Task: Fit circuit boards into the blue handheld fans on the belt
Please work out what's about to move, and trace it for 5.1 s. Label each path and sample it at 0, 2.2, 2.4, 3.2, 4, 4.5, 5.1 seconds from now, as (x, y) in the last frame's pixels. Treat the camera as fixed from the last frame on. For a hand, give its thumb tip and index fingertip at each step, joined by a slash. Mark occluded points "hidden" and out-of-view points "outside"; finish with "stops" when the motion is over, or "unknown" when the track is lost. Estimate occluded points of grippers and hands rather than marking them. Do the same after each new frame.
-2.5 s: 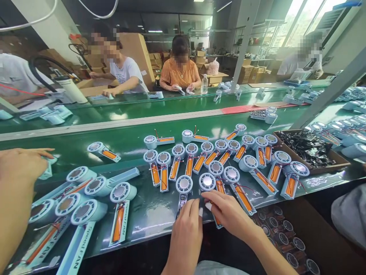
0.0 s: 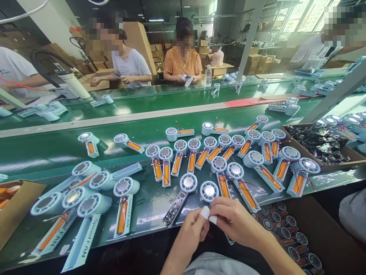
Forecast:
black circuit board: hidden hidden (252, 177) (183, 211) (200, 211) (199, 218) (199, 213)
left hand: (210, 207)/(205, 228) (200, 225)/(203, 204) (197, 223)/(200, 206) (181, 197)/(191, 198) (207, 208)/(205, 215) (207, 208)/(207, 216) (202, 213)/(204, 215)

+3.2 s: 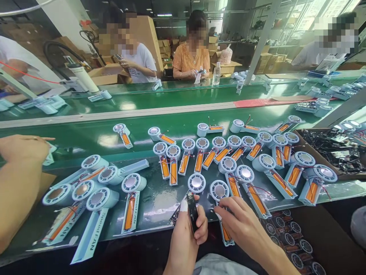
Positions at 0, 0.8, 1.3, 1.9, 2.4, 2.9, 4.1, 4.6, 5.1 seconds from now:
black circuit board: (193, 211) (209, 212) (208, 220) (207, 215) (211, 216) (211, 218) (208, 213) stops
left hand: (191, 197)/(201, 199) (217, 209)/(214, 216) (217, 210)/(216, 218) (211, 214)/(212, 216) (215, 219)/(214, 237) (210, 223)/(216, 229) (203, 226)/(210, 205) (202, 224)/(215, 218) (204, 220)/(211, 214)
right hand: (226, 212)/(214, 213) (222, 213)/(215, 216) (227, 220)/(218, 212) (223, 212)/(216, 212) (221, 213)/(218, 219) (221, 210)/(213, 213) (226, 209)/(220, 208) (222, 209)/(218, 200) (228, 212)/(215, 203)

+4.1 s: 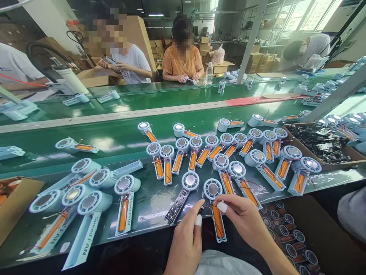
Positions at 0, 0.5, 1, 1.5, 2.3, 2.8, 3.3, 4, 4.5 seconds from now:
left hand: (197, 223)/(204, 202) (196, 221)/(209, 214) (197, 217)/(205, 210) (198, 214)/(205, 211) (200, 220)/(206, 207) (199, 215)/(207, 205) (199, 218)/(210, 204) (199, 214)/(209, 207) (195, 217)/(197, 199)
right hand: (218, 204)/(213, 204) (214, 204)/(211, 196) (220, 207)/(208, 199) (216, 207)/(207, 204) (211, 206)/(208, 214) (213, 203)/(206, 207) (214, 202)/(210, 210) (210, 205)/(203, 208) (224, 221)/(217, 223)

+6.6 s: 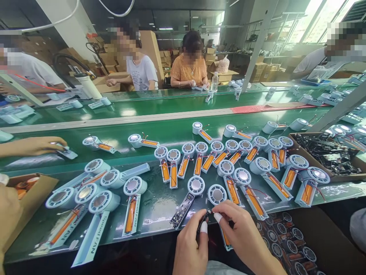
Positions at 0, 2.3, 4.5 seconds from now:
black circuit board: (204, 219) (241, 233) (223, 220)
left hand: (200, 226)/(207, 211) (216, 218)/(214, 209) unknown
right hand: (219, 213)/(211, 216) (221, 206)/(220, 210) (220, 213)/(227, 239)

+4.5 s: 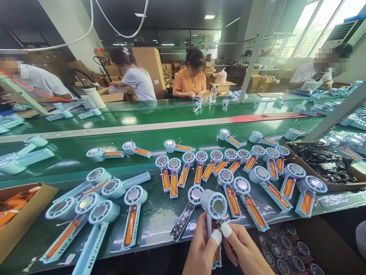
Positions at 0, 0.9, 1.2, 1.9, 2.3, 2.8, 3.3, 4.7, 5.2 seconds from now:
blue handheld fan: (216, 216) (208, 210) (207, 212) (213, 208) (220, 209) (216, 204) (215, 205) (218, 208) (215, 203)
black circuit board: (224, 231) (223, 229) (222, 231) (222, 233) (225, 235) (218, 220) (220, 223) (222, 227) (220, 221)
right hand: (221, 224)/(228, 252) (223, 238)/(218, 219) (223, 244)/(217, 222) (231, 247)/(223, 215) (233, 255)/(226, 221) (224, 235)/(224, 208) (224, 240)/(220, 221) (219, 234)/(217, 216) (219, 235)/(216, 215)

